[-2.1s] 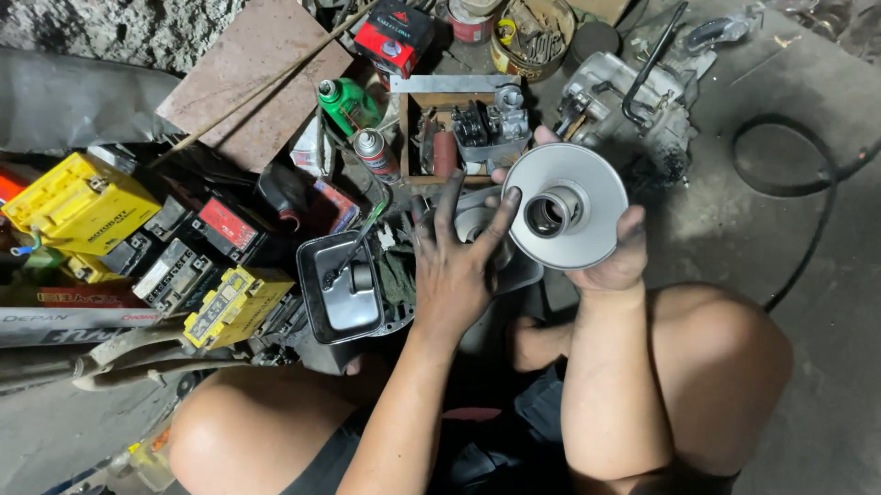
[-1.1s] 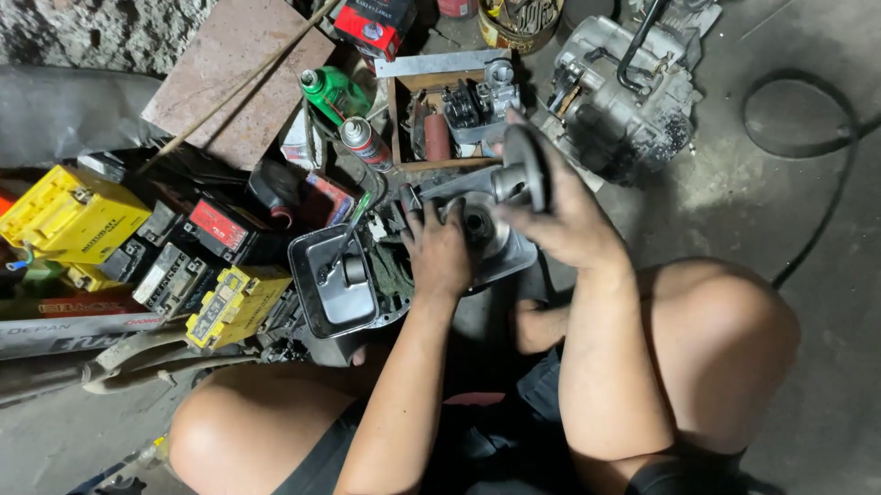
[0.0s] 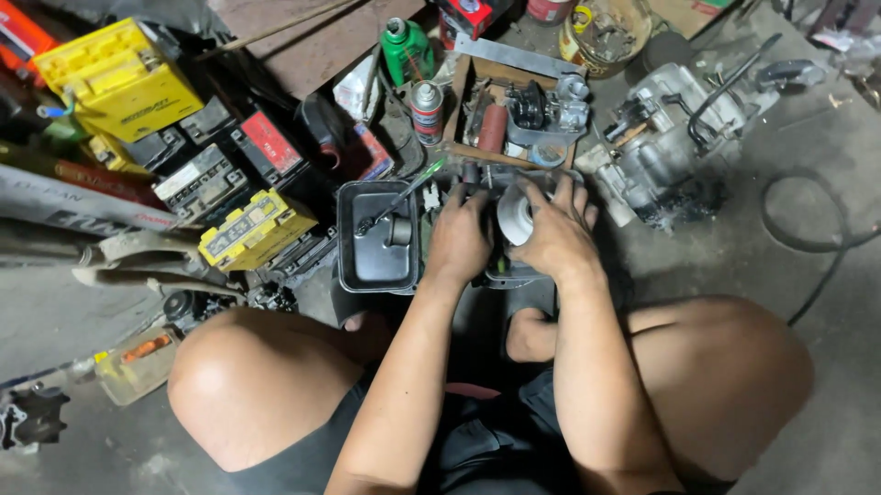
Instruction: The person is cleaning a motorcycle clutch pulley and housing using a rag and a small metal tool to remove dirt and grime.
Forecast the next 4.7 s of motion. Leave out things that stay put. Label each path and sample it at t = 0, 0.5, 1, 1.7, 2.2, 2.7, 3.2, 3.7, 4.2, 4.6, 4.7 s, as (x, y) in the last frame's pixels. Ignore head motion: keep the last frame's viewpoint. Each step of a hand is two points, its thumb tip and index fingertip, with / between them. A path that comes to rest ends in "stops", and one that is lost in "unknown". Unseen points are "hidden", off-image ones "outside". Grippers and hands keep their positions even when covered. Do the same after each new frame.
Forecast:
silver clutch pulley disc: (529, 214) (514, 217) (515, 213) (503, 214) (493, 211) (490, 220) (478, 233) (483, 236) (489, 235) stops
small metal sleeve collar: (396, 231) (396, 231) hidden hidden hidden hidden hidden hidden hidden (361, 250) (364, 248)
left hand: (489, 218)/(493, 200) (437, 208)/(449, 178) (399, 223)/(376, 204) (379, 242)/(367, 215) (363, 243)/(372, 234) (357, 249)/(359, 229) (361, 247)/(360, 232) (359, 248)/(359, 234) (348, 253)/(354, 247) (352, 237)/(356, 237) (357, 234)/(361, 235)
right hand: (510, 255)/(524, 184) (494, 266)/(516, 184) (495, 251)/(534, 179) (506, 256)/(508, 188) (466, 218)/(489, 205) (460, 206)/(480, 205) (457, 202)/(471, 197) (456, 203)/(471, 205) (467, 205)/(472, 199) (404, 226)/(408, 213) (381, 252)/(384, 221)

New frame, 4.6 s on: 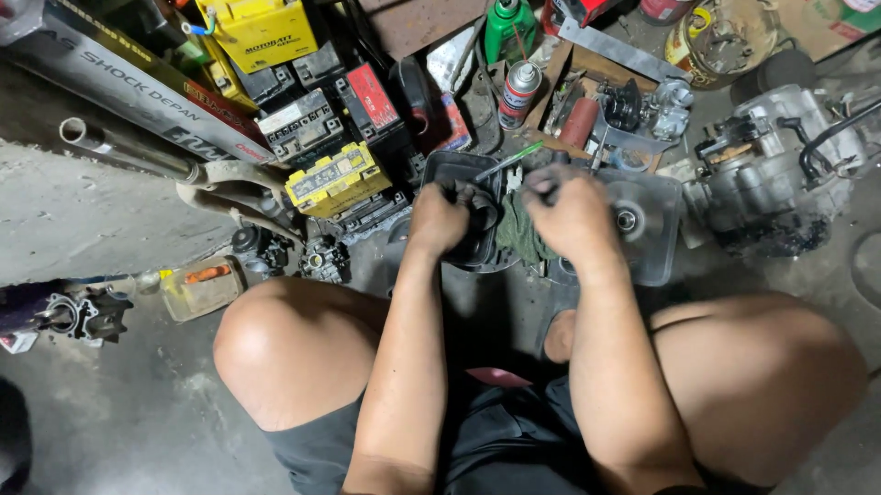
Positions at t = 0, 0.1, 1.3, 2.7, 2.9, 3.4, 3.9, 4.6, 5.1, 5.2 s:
small metal sleeve collar: (472, 209) (476, 208) (445, 183) (440, 177) (439, 175) (439, 168) (458, 167) (458, 160) (450, 153) (454, 151)
green-handled toothbrush: (502, 165) (502, 165) (502, 165) (496, 183) (500, 169) (500, 163) (505, 161) (509, 168) (554, 141) (553, 137)
left hand: (465, 195)/(463, 196) (471, 193)/(469, 195) (446, 165)/(443, 165) (419, 154)/(444, 146) (416, 153)/(443, 143) (414, 150)/(435, 133) (436, 147)/(452, 130) (437, 140)/(449, 130) (427, 141)/(436, 125) (439, 145)/(448, 122)
right hand: (526, 196)/(531, 185) (497, 215)/(503, 187) (575, 145)/(581, 128) (490, 177)/(502, 161) (497, 165)/(517, 163) (507, 154)/(513, 150) (503, 155)/(519, 153) (510, 161)/(525, 161) (596, 113)/(602, 106) (589, 110)/(597, 105)

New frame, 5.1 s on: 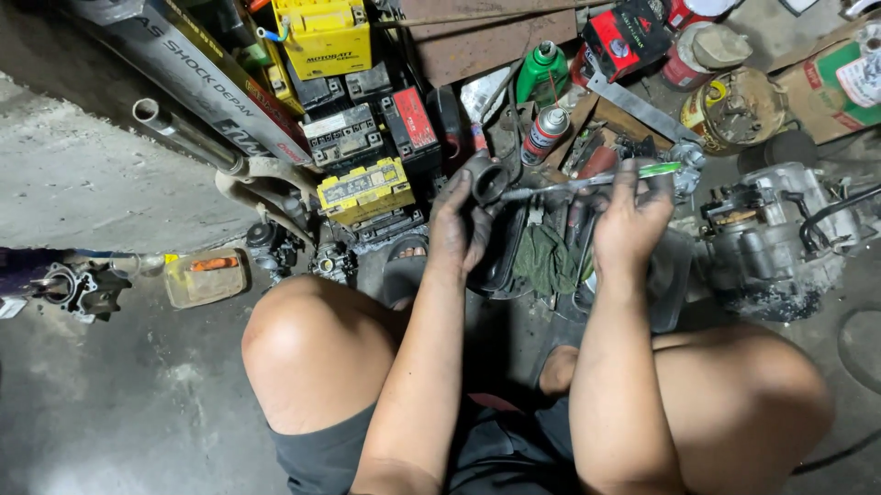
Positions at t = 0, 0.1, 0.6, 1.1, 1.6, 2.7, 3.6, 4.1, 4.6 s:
small metal sleeve collar: (489, 182) (494, 180) (488, 174) (495, 175) (499, 172) (514, 185) (501, 187) (501, 185) (499, 179)
left hand: (469, 168)/(479, 154) (483, 173)/(491, 153) (480, 172)/(475, 143) (481, 177)/(476, 144) (489, 173)/(482, 142) (492, 163)/(512, 146) (466, 164)/(499, 149) (484, 171)/(493, 149) (468, 165)/(498, 154)
right hand: (631, 161)/(637, 155) (626, 158)/(633, 154) (582, 163)/(598, 164) (587, 164)/(599, 170) (627, 164)/(630, 168) (646, 166)/(652, 165) (633, 172)/(635, 168) (644, 172)/(644, 169) (641, 172)/(641, 170)

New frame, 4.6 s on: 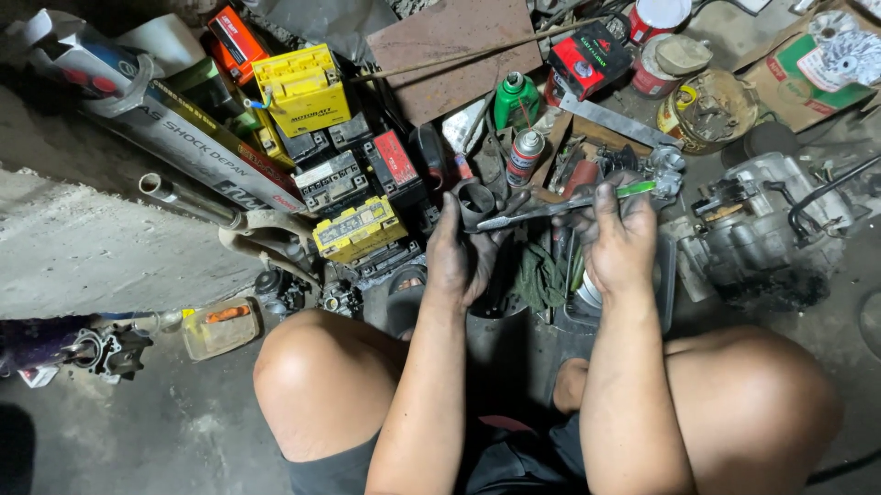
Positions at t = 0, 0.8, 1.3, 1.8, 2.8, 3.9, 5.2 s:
small metal sleeve collar: (476, 205) (474, 212) (494, 221) (490, 223) (492, 217) (496, 215) (504, 217)
green-handled toothbrush: (566, 206) (556, 212) (567, 207) (571, 207) (576, 201) (592, 202) (602, 203)
left hand: (445, 195)/(472, 182) (440, 186)/(482, 186) (472, 192)/(494, 189) (473, 204)/(480, 183) (494, 213)/(496, 195) (495, 219)/(485, 177) (518, 238)/(491, 180)
right hand: (608, 185)/(609, 183) (596, 190)/(598, 188) (589, 191)/(595, 188) (588, 190)/(595, 187) (617, 188)/(619, 185) (615, 191)/(636, 185) (619, 189)/(638, 185)

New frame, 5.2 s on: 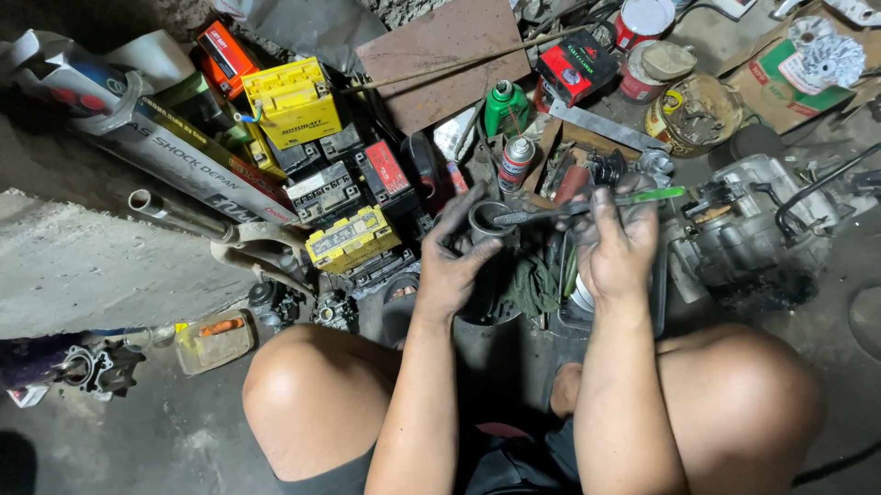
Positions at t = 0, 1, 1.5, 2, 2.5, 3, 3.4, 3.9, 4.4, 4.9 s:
small metal sleeve collar: (491, 223) (491, 231) (473, 238) (488, 251) (492, 255) (474, 238) (429, 211) (442, 213) (443, 216) (461, 216)
green-handled toothbrush: (588, 206) (585, 213) (581, 214) (579, 217) (570, 220) (571, 221) (538, 212) (513, 226) (530, 218) (550, 209)
left hand: (506, 243)/(478, 186) (467, 221)/(481, 204) (440, 215)/(477, 209) (458, 221)/(497, 219) (472, 218)/(504, 224) (443, 213)/(480, 203) (393, 201)/(410, 183) (409, 201)/(430, 183) (406, 200)/(434, 185) (438, 210)/(455, 187)
right hand: (604, 192)/(622, 188) (572, 202)/(601, 202) (599, 201)/(615, 196) (601, 203)/(617, 197) (582, 205)/(599, 199) (582, 205)/(598, 198) (535, 208)/(554, 194) (500, 231)/(511, 223) (537, 207)/(541, 196) (560, 194)/(569, 194)

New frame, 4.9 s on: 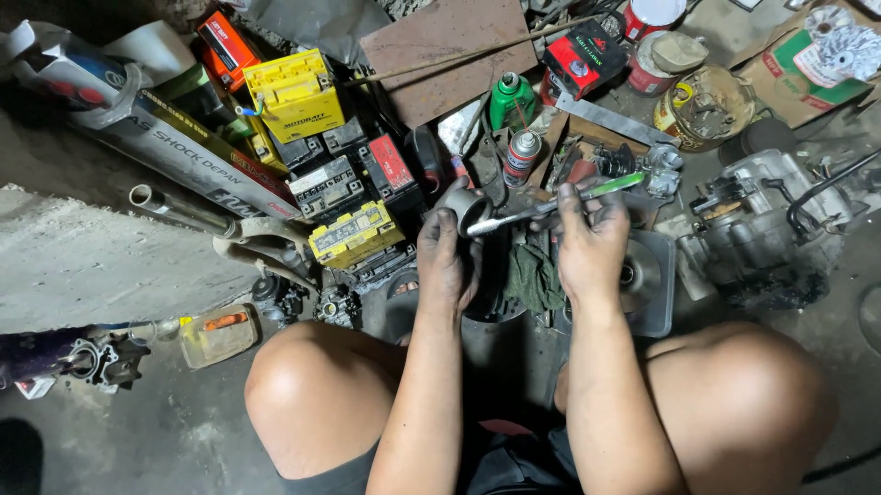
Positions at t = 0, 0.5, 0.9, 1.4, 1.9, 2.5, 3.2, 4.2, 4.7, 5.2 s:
small metal sleeve collar: (465, 212) (476, 210) (465, 207) (475, 211) (469, 211) (478, 217) (488, 232) (477, 231) (477, 223) (480, 222)
green-handled toothbrush: (556, 205) (566, 203) (563, 209) (572, 203) (557, 214) (598, 203) (578, 201) (572, 213) stops
left hand: (442, 205)/(459, 182) (471, 216)/(459, 182) (457, 209)/(449, 179) (468, 208)/(467, 184) (458, 207)/(459, 185) (460, 209)/(470, 186) (441, 209)/(493, 209) (432, 204)/(481, 209) (466, 210)/(477, 189) (450, 202)/(489, 194)
right hand: (567, 189)/(576, 189) (547, 191)/(566, 193) (551, 200)/(571, 204) (564, 192)/(583, 195) (545, 207)/(563, 207) (619, 185)/(631, 187) (601, 185)/(612, 185) (587, 193)/(600, 188) (596, 193)/(610, 191) (588, 192)/(603, 192)

